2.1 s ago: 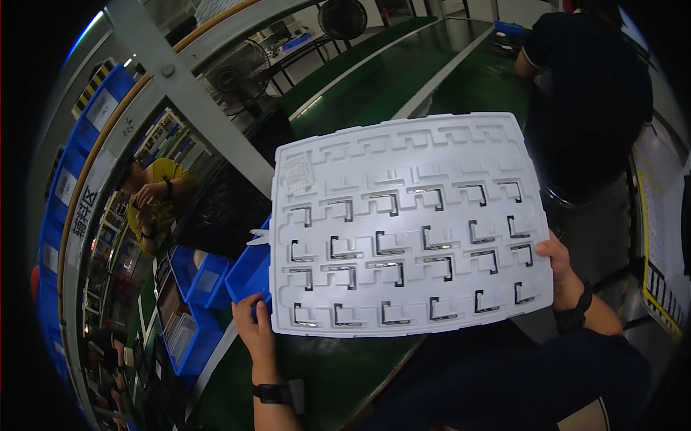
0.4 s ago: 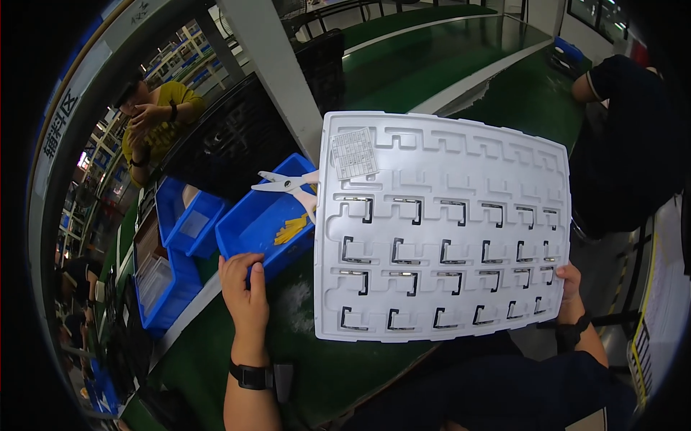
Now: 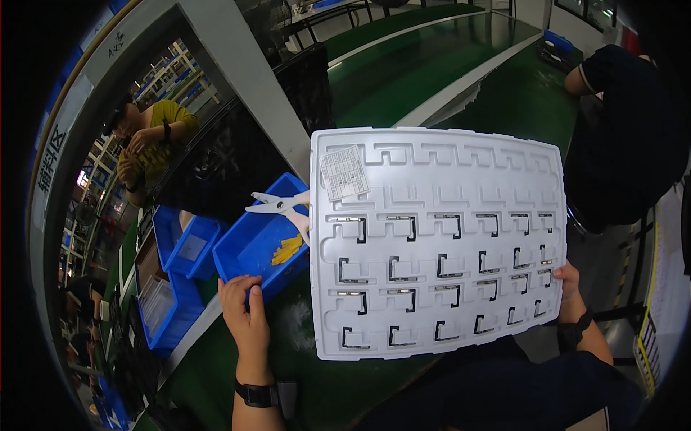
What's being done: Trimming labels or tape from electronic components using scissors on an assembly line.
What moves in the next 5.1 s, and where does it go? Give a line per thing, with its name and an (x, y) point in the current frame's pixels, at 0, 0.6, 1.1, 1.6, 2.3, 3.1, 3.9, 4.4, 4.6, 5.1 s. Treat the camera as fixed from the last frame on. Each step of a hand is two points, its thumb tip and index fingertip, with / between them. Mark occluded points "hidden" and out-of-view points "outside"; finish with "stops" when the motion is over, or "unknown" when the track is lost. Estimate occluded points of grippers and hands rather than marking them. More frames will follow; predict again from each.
white plastic tray of flex cables: (443, 241) (433, 252) (430, 255) (432, 255) (428, 263) (427, 259) (448, 227) (549, 131) (595, 84) hidden
left hand: (255, 289)/(257, 285) (253, 296)/(254, 291) (252, 300)/(253, 295) (250, 298)/(252, 294) (245, 304)/(247, 300) (243, 301)/(245, 296) (237, 280)/(239, 277) (238, 282)/(240, 280) (240, 282)/(241, 280) (248, 280)/(247, 278)
right hand: (554, 272)/(533, 244) (551, 274)/(530, 244) (551, 275)/(531, 246) (555, 275)/(532, 244) (553, 272)/(530, 244) (554, 271)/(529, 243) (558, 275)/(540, 243) (647, 249)/(631, 210) (677, 214)/(660, 175) unknown

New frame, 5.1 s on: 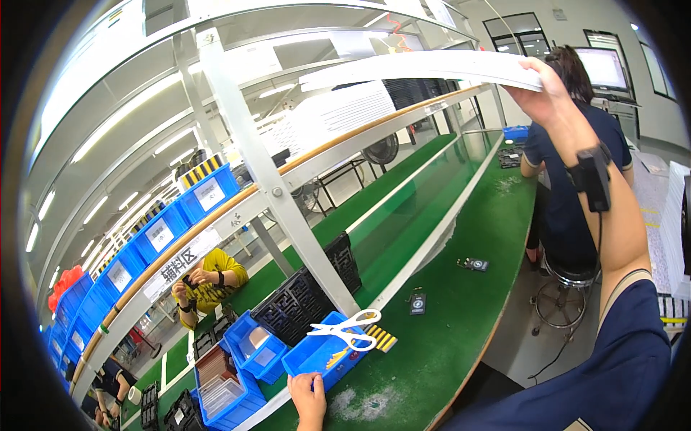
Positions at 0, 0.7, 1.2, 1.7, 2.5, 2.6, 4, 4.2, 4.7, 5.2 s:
white plastic tray of flex cables: (426, 68) (322, 84) (319, 87) (312, 92) (307, 97) (308, 97) hidden hidden hidden hidden
black phone battery with flex cable: (476, 264) (476, 264) (476, 264) (476, 264) (476, 264) (476, 264) (472, 266) (425, 296) (332, 381) (314, 390)
left hand: (318, 379)/(317, 379) (322, 386)/(320, 384) (324, 387)/(322, 384) (325, 388)/(322, 384) (326, 391)/(323, 388) (326, 392)/(323, 388) (317, 383)/(318, 383) (314, 383)/(312, 382) (324, 382)/(333, 378) (309, 388)/(318, 389)
right hand: (519, 61)/(506, 60) (346, 57)/(339, 63) (337, 67)/(336, 71) (332, 75)/(339, 79) (328, 83)/(335, 87) (328, 83)/(335, 87) (478, 274)/(484, 271) (435, 298)/(436, 301) (337, 370)/(353, 374) (363, 359)/(359, 335)

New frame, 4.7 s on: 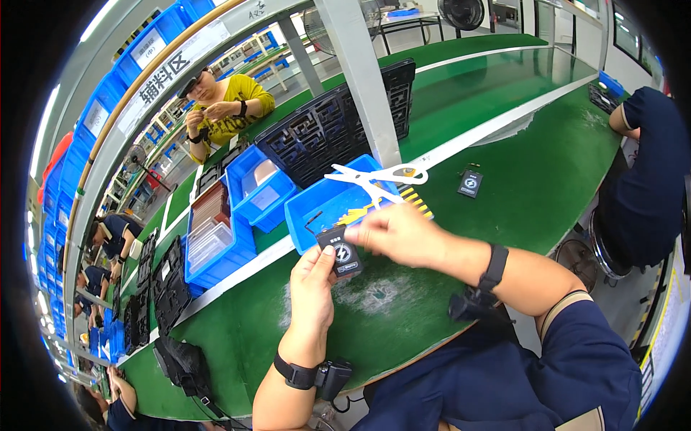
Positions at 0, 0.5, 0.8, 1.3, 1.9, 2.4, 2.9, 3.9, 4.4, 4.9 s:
white scissors: (362, 178) (374, 191) (368, 238) (360, 244) (363, 245) (362, 246) (361, 245) (357, 244) stops
black phone battery with flex cable: (340, 253) (315, 257) (308, 256) stops
left hand: (329, 246)/(343, 243) (309, 248)/(320, 251) (301, 248)/(314, 252) (311, 245)/(323, 244) unknown
right hand: (351, 235)/(368, 245) (388, 229)/(391, 194) (395, 264)/(384, 249) (394, 278)/(378, 253) (401, 283)/(377, 251) (395, 276)/(376, 250) (391, 275)/(379, 249) (390, 277)/(376, 247) stops

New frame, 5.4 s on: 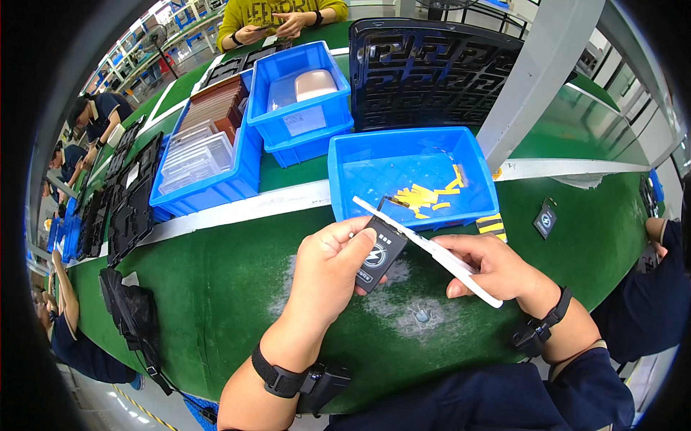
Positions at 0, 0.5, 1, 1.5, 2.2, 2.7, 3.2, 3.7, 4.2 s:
white scissors: (419, 240) (418, 239) (419, 239) (430, 234) (453, 175) (458, 168) stops
black phone battery with flex cable: (377, 254) (376, 255) (376, 255) (368, 249) (355, 246) (358, 246) (397, 275) (407, 282) (405, 287)
right hand: (443, 298)/(430, 246) (443, 300)/(431, 243) (444, 300)/(432, 245) (460, 303)/(448, 241) (487, 212)/(492, 167) (483, 212)/(494, 176) (440, 262)/(437, 253) (433, 268)/(433, 261) (425, 275)/(434, 272)

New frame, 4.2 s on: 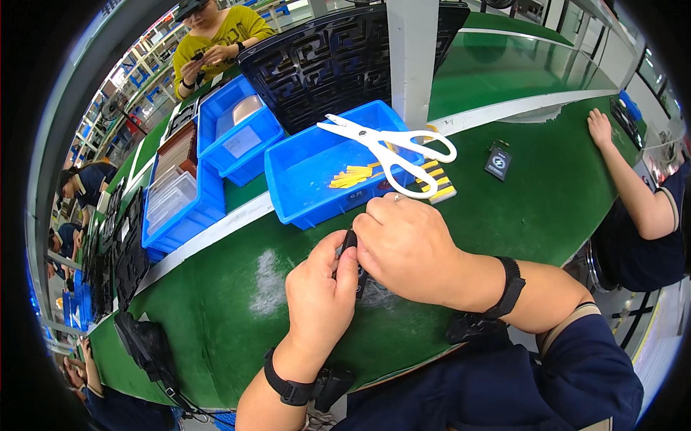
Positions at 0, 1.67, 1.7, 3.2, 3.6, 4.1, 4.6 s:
left hand: (352, 252)/(347, 237) (329, 241)/(329, 224) (330, 241)/(329, 224) (348, 250)/(350, 230) stops
right hand: (367, 242)/(372, 236) (366, 225)/(362, 235) (366, 224)/(363, 235) (366, 230)/(368, 240) stops

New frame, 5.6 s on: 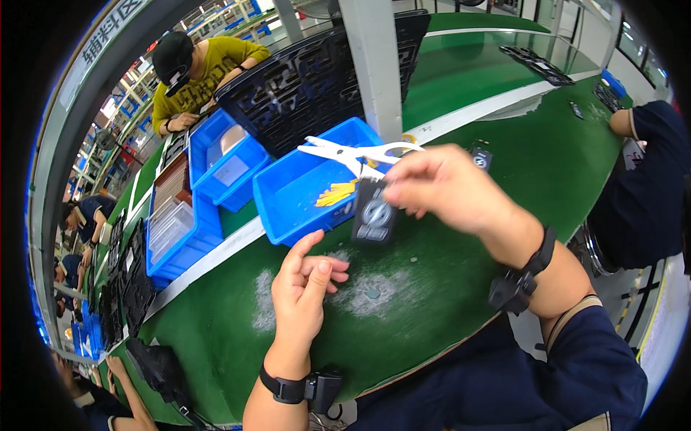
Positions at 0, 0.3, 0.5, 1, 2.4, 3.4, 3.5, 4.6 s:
black phone battery with flex cable: (375, 212) (486, 147) (477, 156) stops
black phone battery with flex cable: (577, 110) (577, 110) (577, 110) (577, 110) (573, 110) (523, 162) (525, 153) (376, 208)
left hand: (323, 259)/(318, 234) (331, 264)/(324, 237) (330, 264)/(323, 240) (340, 283)/(340, 263) (334, 291)/(325, 283) (337, 289)/(335, 280) (337, 289)/(335, 280) (324, 268)/(331, 246)
right hand: (390, 192)/(390, 191) (490, 132)/(489, 137) (483, 148)/(484, 147) (555, 121)/(556, 120) (576, 115)/(582, 113) (533, 176)/(531, 169) (535, 169)/(533, 161) (377, 242)/(370, 250)

